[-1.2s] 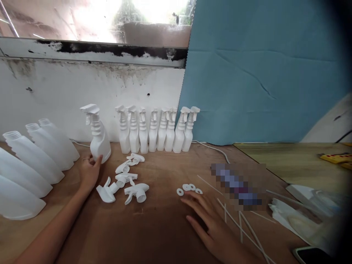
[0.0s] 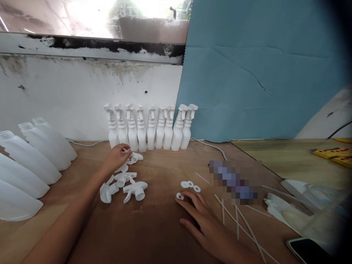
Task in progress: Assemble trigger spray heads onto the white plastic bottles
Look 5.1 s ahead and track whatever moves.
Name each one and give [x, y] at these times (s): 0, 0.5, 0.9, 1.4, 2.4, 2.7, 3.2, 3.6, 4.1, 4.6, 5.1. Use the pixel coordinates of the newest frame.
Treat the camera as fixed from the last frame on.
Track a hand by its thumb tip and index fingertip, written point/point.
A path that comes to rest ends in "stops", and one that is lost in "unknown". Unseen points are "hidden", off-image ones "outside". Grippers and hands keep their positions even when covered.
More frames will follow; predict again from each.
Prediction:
white trigger spray head: [135, 157] [152, 169] [170, 189] [175, 219] [175, 220] [175, 219] [175, 219] [174, 217] [173, 216] stops
small white ring washer: [179, 196] [181, 201] [182, 205] [184, 211] hidden hidden hidden hidden hidden hidden hidden
thin translucent dip tube: hidden hidden hidden hidden hidden hidden hidden hidden [258, 186] [261, 174] [205, 172]
left hand: [131, 151]/[129, 149] [148, 173]/[154, 167] [163, 187]/[170, 185] [161, 224]/[169, 226] [168, 228]/[177, 219] [169, 228]/[176, 221] [171, 226]/[175, 220] [169, 224]/[173, 219] [166, 222]/[172, 217] [163, 223]/[172, 205] [163, 224]/[173, 203]
right hand: [183, 218]/[175, 200] [186, 217]/[175, 206] [190, 217]/[181, 223] [193, 215]/[185, 213] [178, 228]/[172, 220] [178, 227]/[172, 221] [180, 229]/[171, 214] [203, 193]/[202, 198] [218, 188]/[215, 188] [234, 163]/[229, 162] [170, 201]/[177, 213]

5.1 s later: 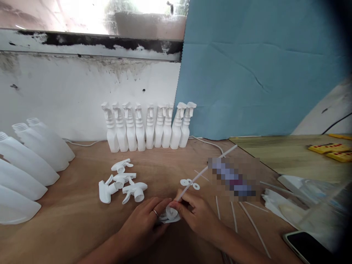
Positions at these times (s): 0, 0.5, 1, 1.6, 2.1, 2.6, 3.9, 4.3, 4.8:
white trigger spray head: [171, 214] [171, 215] [170, 216] [199, 224] [235, 172] [231, 174] [192, 193] [183, 192] [183, 195]
white plastic bottle: [14, 206] [14, 206] [14, 206] [14, 206] hidden hidden [130, 206] [134, 203] [134, 205]
thin translucent dip tube: [205, 169] [202, 170] [199, 172] [172, 174] [184, 170] [183, 154] [174, 196] hidden hidden
left hand: [163, 222]/[173, 201] [164, 224]/[174, 204] [164, 223]/[173, 198] [130, 221]/[135, 200] unknown
right hand: [169, 200]/[177, 211] [171, 203]/[178, 214] [173, 207]/[174, 212] [202, 222]/[195, 208] [234, 174]/[230, 171] [230, 175]/[225, 173] [189, 195]/[184, 184] [177, 202]/[175, 185] [176, 199]/[175, 188]

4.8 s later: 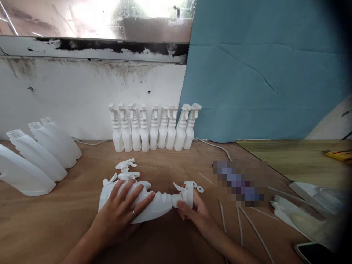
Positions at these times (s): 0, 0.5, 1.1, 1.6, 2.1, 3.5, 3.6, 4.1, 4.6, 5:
white trigger spray head: [186, 197] [185, 199] [184, 199] [184, 200] [185, 199] [194, 211] [195, 211] [209, 198] [221, 166] [246, 129]
white plastic bottle: [137, 204] [136, 207] [136, 208] [136, 208] [136, 208] [141, 217] [142, 217] [155, 210] [171, 198] [200, 155]
left hand: [144, 216]/[154, 194] [142, 220]/[153, 197] [142, 221]/[153, 198] [143, 223]/[152, 198] [143, 222]/[153, 197] [148, 231]/[158, 209] [149, 231]/[159, 208] [137, 215]/[140, 195] [151, 220]/[145, 208] [152, 207]/[159, 198]
right hand: [179, 200]/[179, 189] [177, 203]/[177, 192] [177, 205]/[178, 191] [176, 203]/[176, 191] [177, 211]/[176, 194] [181, 218]/[176, 203] [182, 217]/[177, 204] [201, 207]/[194, 185] [193, 203]/[189, 186] [192, 163]/[205, 151]

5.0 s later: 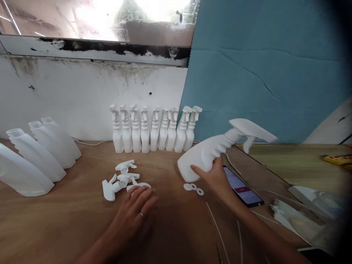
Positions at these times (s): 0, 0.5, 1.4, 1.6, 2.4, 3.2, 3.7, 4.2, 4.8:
white trigger spray head: [247, 132] [205, 120] stops
white plastic bottle: [201, 158] [194, 147] stops
white trigger spray head: [140, 187] [144, 193] [158, 206] [159, 209] [160, 213] stops
thin translucent dip tube: hidden hidden hidden hidden [256, 240] [256, 240] [253, 235] [251, 231] [221, 210]
left hand: [152, 209]/[160, 200] [142, 202]/[148, 193] [150, 215]/[159, 203] [150, 214]/[159, 203] [154, 224]/[161, 204] [153, 221]/[163, 216] [151, 219]/[161, 210] [151, 219]/[162, 209] [152, 220]/[162, 204]
right hand: [193, 165]/[206, 154] [190, 151]/[200, 140] [193, 192]/[188, 192] [191, 192]/[187, 194] [173, 222]/[161, 210] [169, 220]/[160, 216] [196, 196]/[190, 199] [232, 201]/[230, 199] [243, 161]/[241, 156]

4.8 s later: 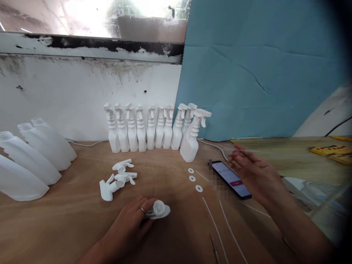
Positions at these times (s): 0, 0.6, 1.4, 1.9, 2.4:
white trigger spray head: [158, 210] [159, 211] [159, 211] [157, 211] [153, 206]
thin translucent dip tube: [216, 204] [172, 177] [167, 183] [146, 202] [142, 168]
left hand: [150, 217]/[159, 201] [152, 218]/[160, 204] [152, 218]/[159, 207] [150, 218]/[158, 208] [150, 215]/[153, 198]
right hand: [236, 156]/[234, 151] [161, 194]/[164, 205] [160, 195]/[160, 204] [160, 204]/[165, 215] [166, 206]/[156, 193]

